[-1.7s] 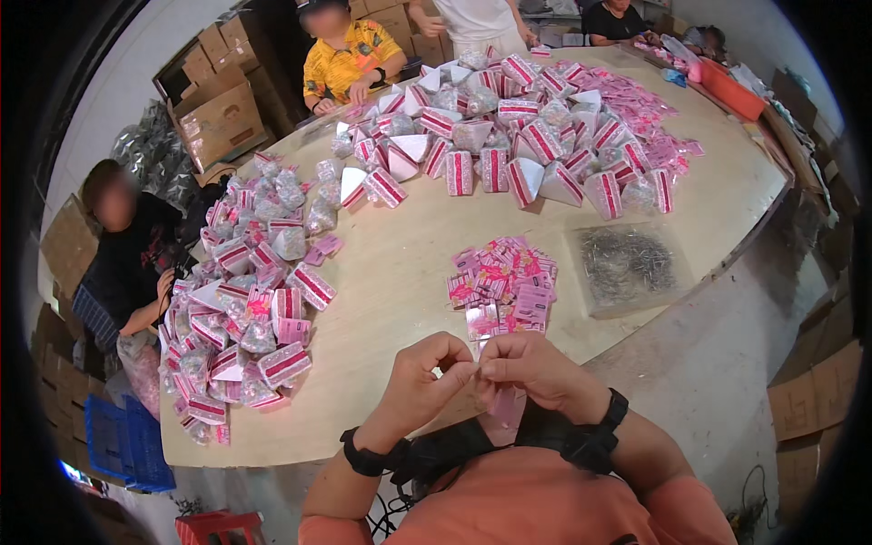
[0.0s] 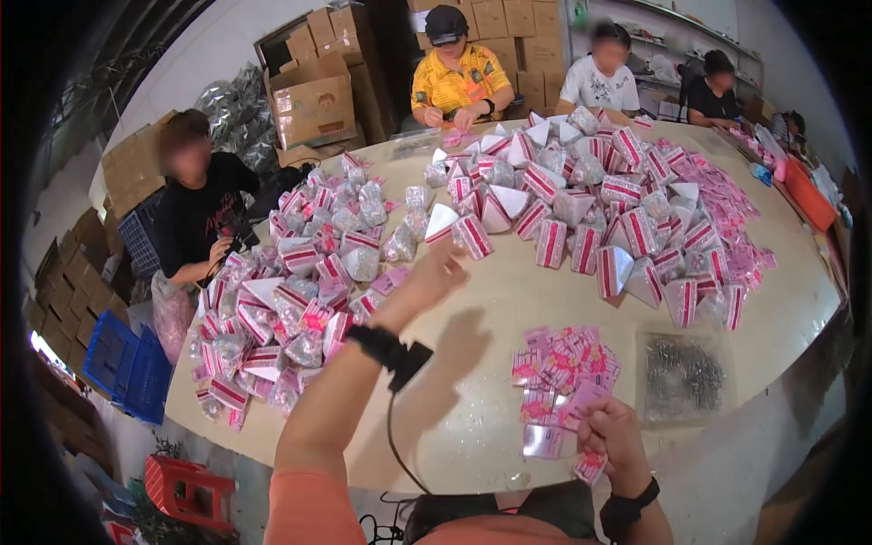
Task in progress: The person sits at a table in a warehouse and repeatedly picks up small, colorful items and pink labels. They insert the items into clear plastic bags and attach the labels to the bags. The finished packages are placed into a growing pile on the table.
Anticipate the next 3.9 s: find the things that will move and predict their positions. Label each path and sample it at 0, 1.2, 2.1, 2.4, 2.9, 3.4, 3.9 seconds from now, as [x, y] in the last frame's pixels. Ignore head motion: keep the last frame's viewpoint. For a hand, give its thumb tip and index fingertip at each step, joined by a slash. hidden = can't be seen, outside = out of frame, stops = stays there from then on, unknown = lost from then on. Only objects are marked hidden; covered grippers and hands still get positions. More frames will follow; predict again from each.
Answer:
pink striped cake-slice toy: [471, 237] [471, 237] [466, 343] [428, 403] [426, 429] [432, 431] [436, 432]
pink paper label: [590, 466] [594, 460] [609, 452] [596, 464] hidden hidden hidden
left hand: [465, 273]/[461, 254] [493, 251]/[499, 213] [455, 337]/[466, 321] [419, 395]/[435, 381] [423, 448]/[430, 405] [449, 463]/[425, 405] [464, 468]/[425, 408]
right hand: [590, 417]/[583, 412] [596, 416]/[587, 418] [613, 391]/[617, 413] [601, 416]/[593, 413] [478, 473]/[471, 461] [477, 479]/[476, 464] [480, 478]/[479, 461]

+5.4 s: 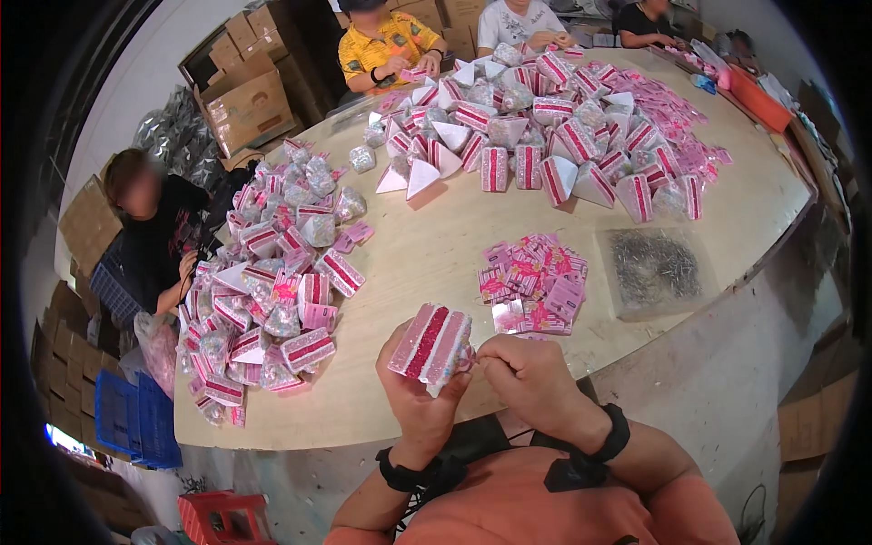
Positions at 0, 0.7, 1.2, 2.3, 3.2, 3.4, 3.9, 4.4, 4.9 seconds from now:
pink striped cake-slice toy: [432, 347] [438, 342] [444, 333] [325, 260] hidden hidden hidden hidden hidden
left hand: [475, 374]/[413, 328] [473, 367]/[419, 325] [472, 360]/[427, 315] [306, 255]/[328, 251] [477, 360]/[474, 330] [483, 359]/[479, 329] [479, 362]/[478, 334] [488, 355]/[490, 330] [497, 342]/[498, 332]
right hand: [488, 361]/[484, 358] [487, 362]/[484, 359] [488, 355]/[485, 355] [496, 352]/[495, 354] [646, 287]/[647, 280] [651, 279]/[654, 275] [661, 259]/[660, 260] [669, 244]/[663, 230] [666, 261]/[665, 260]

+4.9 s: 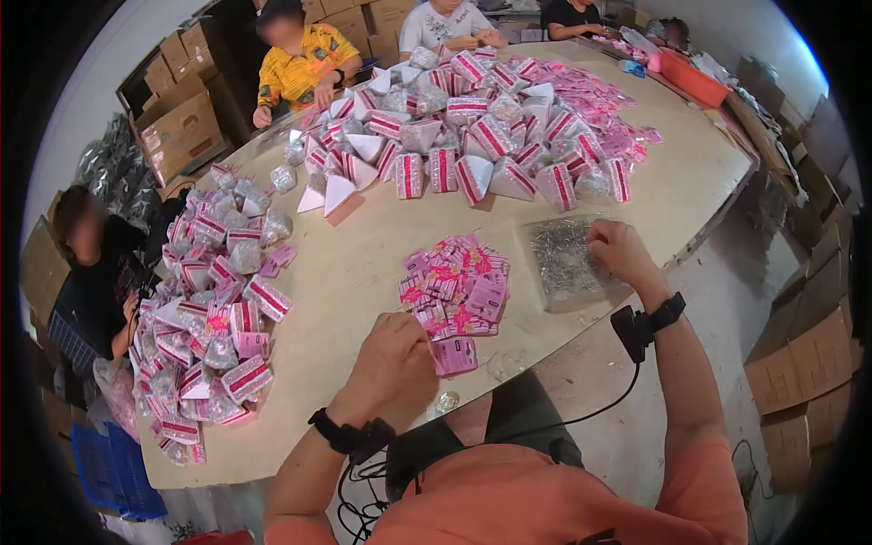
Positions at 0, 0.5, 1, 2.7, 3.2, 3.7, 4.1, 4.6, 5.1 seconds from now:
pink paper label: [454, 356] [454, 356] [441, 344] [445, 351] [438, 372] [451, 397] hidden hidden hidden
left hand: [425, 349]/[424, 339] [404, 315]/[405, 316] [431, 346]/[432, 333] [428, 343]/[422, 339] [421, 349]/[416, 345] [422, 372]/[414, 358] [424, 352]/[418, 362] [411, 339]/[411, 359] [409, 312]/[409, 329]
right hand: [596, 248]/[595, 247] [554, 269]/[547, 270] [503, 312]/[503, 311] [438, 335]/[439, 329] [431, 343]/[426, 350] [432, 363]/[434, 372] [425, 367]/[424, 354] [424, 361]/[424, 346] [434, 340]/[432, 331]

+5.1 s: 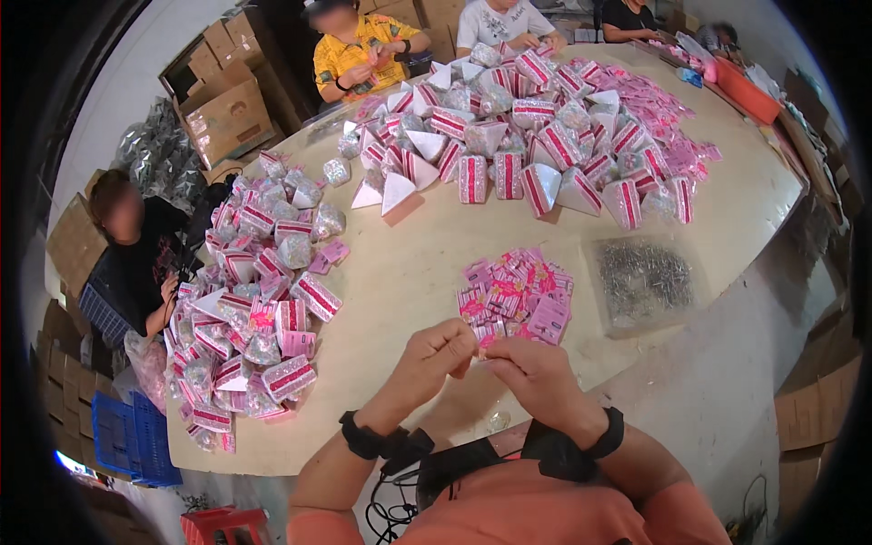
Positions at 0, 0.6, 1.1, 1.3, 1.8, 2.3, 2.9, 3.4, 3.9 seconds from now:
pink striped cake-slice toy: [396, 192] [400, 186] [381, 213] [377, 269] [401, 358] [384, 381] [381, 377] [386, 376] [389, 371]
left hand: [470, 333]/[467, 350] [410, 211]/[385, 176] [391, 228]/[390, 215] [358, 278]/[386, 260] [372, 360]/[409, 336] [411, 406]/[410, 356] [423, 393]/[401, 356] [432, 390]/[404, 356] [439, 383]/[397, 350]
right hand: [493, 364]/[492, 354] [520, 364]/[509, 366] [517, 370]/[507, 372] [521, 366]/[510, 367] [470, 399]/[458, 391] [443, 415]/[432, 401] [436, 407]/[435, 397] [441, 397]/[442, 392] [453, 388]/[452, 382]

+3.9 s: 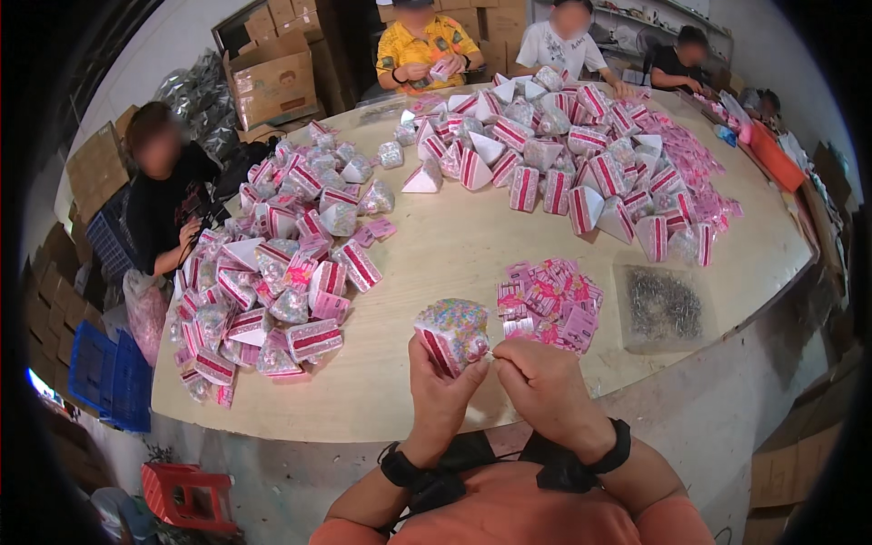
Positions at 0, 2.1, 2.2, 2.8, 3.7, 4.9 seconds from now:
pink striped cake-slice toy: [452, 335] [474, 337] stops
left hand: [486, 360]/[446, 324] [487, 358]/[470, 342] [487, 359]/[469, 341] [491, 361]/[463, 336] [459, 349]/[454, 324] [469, 354]/[447, 322]

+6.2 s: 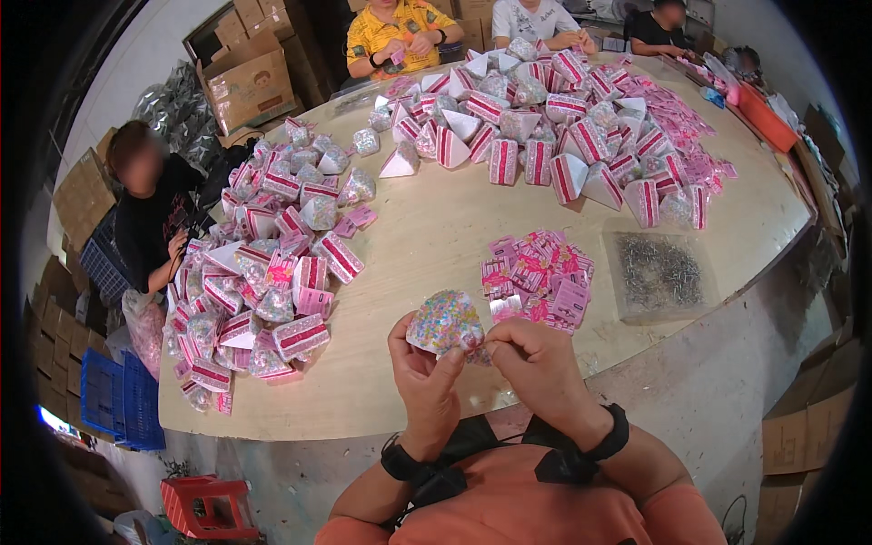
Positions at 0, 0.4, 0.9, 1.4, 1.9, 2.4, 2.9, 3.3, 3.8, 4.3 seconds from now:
pink striped cake-slice toy: [446, 324] [445, 325] [443, 325] [442, 327] [438, 314] [439, 328] [420, 334] [365, 297] hidden hidden
pink paper label: hidden hidden hidden hidden hidden hidden [454, 359] [399, 316] hidden hidden
left hand: [457, 349]/[418, 311] [461, 350]/[418, 311] [475, 354]/[411, 312] [464, 348]/[413, 314] [451, 338]/[415, 302] [447, 337]/[429, 310] [414, 338]/[406, 320] [357, 292]/[349, 276] [231, 225]/[199, 222] [459, 354]/[458, 330]
right hand: [494, 343]/[491, 345] [496, 345]/[492, 345] [498, 339]/[494, 339] [490, 338]/[487, 333] [475, 339]/[474, 314] [638, 522]/[627, 491] outside outside outside/[637, 529] outside

